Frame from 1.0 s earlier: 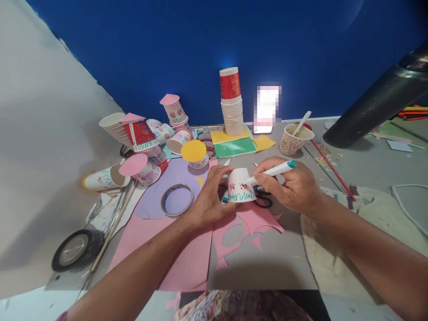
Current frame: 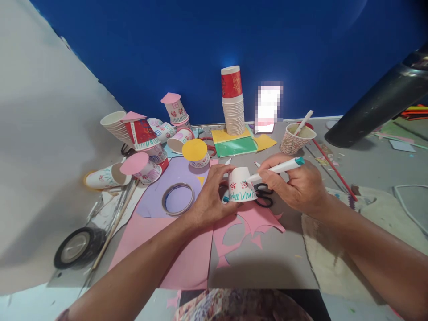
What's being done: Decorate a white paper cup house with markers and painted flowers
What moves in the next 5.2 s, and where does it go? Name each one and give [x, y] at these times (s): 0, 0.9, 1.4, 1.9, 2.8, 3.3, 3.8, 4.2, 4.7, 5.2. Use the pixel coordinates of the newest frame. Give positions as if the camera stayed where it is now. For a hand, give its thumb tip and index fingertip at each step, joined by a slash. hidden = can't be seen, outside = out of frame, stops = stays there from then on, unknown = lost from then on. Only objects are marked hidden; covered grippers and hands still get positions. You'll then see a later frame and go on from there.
white marker with teal end: [274, 170] [270, 174] [272, 173] [271, 174] [272, 172] [274, 170] [273, 171] [271, 172] [276, 167] [251, 170]
right hand: [262, 170]/[260, 177] [258, 174]/[256, 182] [259, 173]/[257, 180] [259, 173]/[257, 181] [260, 172]/[258, 180] [261, 171]/[260, 179] [262, 170]/[260, 178] [260, 172]/[259, 179] [263, 167]/[260, 171] [244, 204]/[238, 166]

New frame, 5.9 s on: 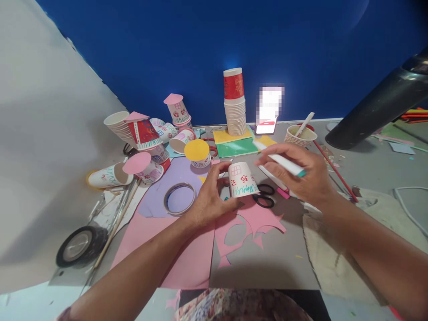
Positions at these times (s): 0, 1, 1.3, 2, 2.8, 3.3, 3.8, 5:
white marker with teal end: [280, 160] [279, 171] [281, 172] [282, 171] [283, 169] [283, 169] [282, 170] [279, 174]
right hand: [263, 169]/[261, 156] [266, 170]/[265, 180] [266, 170]/[265, 179] [268, 168]/[267, 178] [269, 166]/[269, 175] [268, 167]/[268, 176] [268, 167]/[267, 178] [266, 172]/[264, 182]

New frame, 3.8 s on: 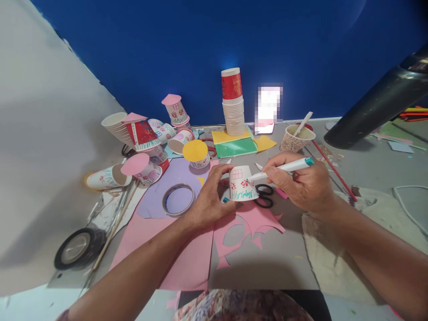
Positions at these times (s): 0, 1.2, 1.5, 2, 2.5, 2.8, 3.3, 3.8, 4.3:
white marker with teal end: [280, 170] [277, 175] [277, 174] [277, 175] [275, 177] [274, 177] [277, 175] stops
right hand: [266, 168]/[265, 178] [264, 173]/[262, 182] [263, 173]/[261, 182] [264, 173]/[262, 183] [261, 175]/[260, 185] [261, 176]/[261, 186] [262, 174]/[262, 184] stops

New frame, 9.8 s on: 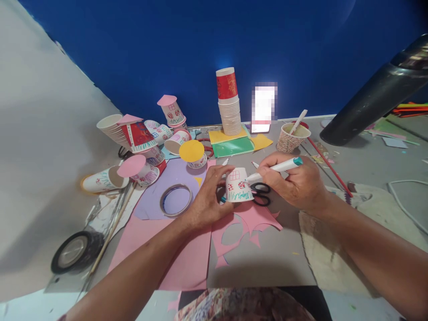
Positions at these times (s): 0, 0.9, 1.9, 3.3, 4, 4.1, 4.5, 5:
white marker with teal end: [273, 170] [266, 179] [268, 178] [265, 182] [266, 182] [265, 184] [263, 183] [266, 181]
right hand: [261, 168]/[261, 177] [253, 177]/[254, 186] [255, 177]/[256, 187] [252, 180]/[252, 189] stops

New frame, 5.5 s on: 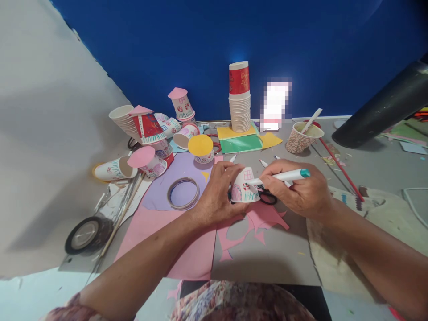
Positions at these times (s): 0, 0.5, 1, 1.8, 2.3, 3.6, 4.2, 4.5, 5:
left hand: [246, 202]/[248, 170] [247, 202]/[247, 170] [259, 211]/[249, 170] [255, 209]/[249, 169] [253, 207]/[249, 169] [252, 205]/[249, 169] stops

